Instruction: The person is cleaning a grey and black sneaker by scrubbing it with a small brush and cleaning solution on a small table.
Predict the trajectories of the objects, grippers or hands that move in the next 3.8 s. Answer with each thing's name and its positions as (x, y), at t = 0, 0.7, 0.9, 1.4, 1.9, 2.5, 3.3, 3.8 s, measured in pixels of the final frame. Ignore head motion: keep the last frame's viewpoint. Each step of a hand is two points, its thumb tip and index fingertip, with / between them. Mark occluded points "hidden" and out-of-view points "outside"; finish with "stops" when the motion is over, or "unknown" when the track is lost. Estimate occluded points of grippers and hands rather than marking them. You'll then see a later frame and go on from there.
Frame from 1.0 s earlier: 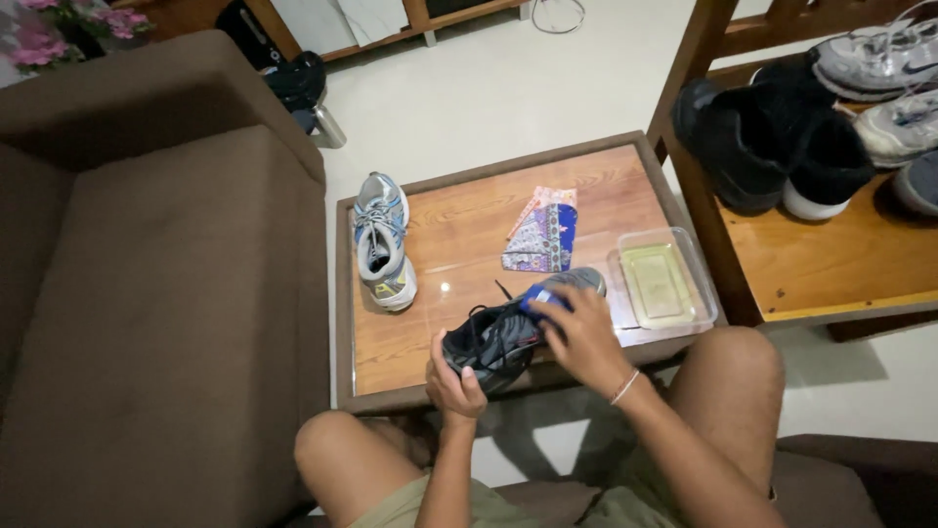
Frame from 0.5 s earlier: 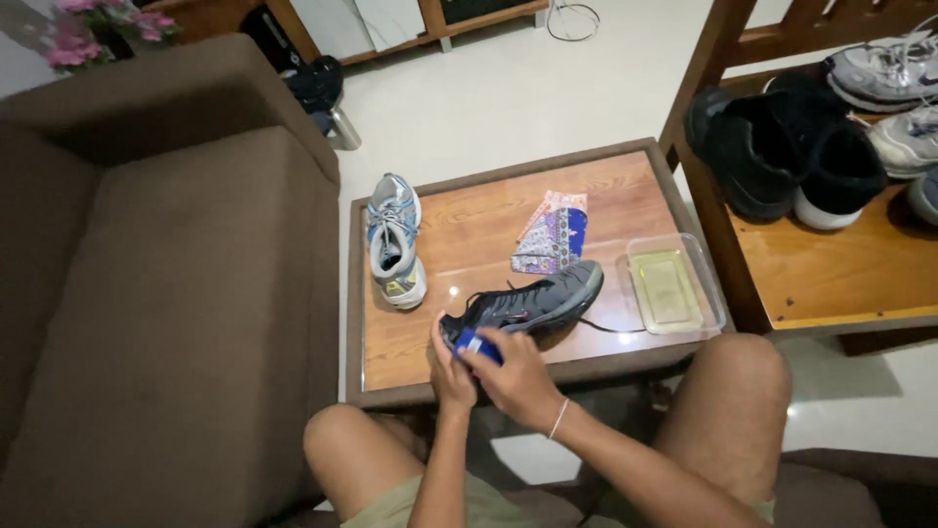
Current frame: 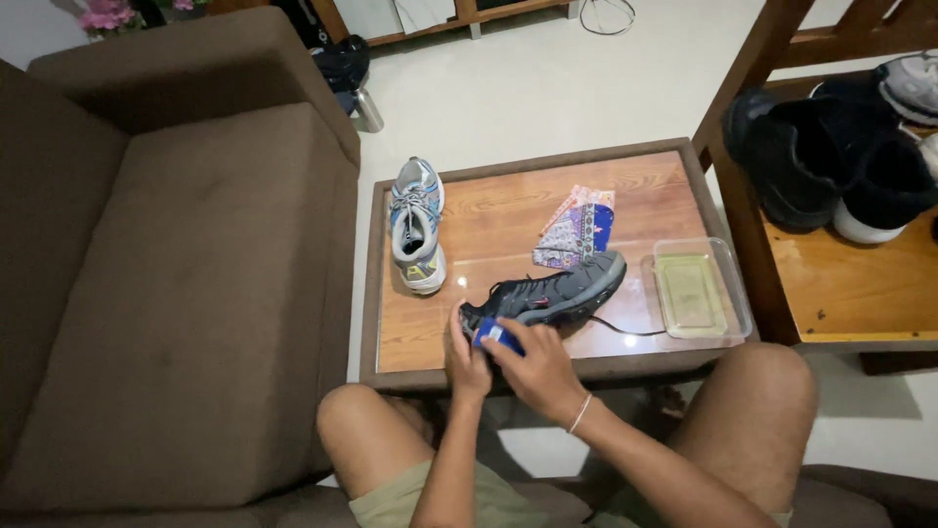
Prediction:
grey and black sneaker: (542, 299) (539, 309) (534, 309) stops
small blue brush: (497, 337) (627, 262) (569, 294) (568, 296) (708, 258) (549, 305) (600, 263) (577, 276)
right hand: (500, 354)/(486, 341) (613, 281)/(611, 245) (568, 318)/(544, 289) (563, 322)/(541, 296) (694, 273)/(709, 240) (548, 325)/(537, 301) (581, 278)/(581, 254) (565, 293)/(562, 269)

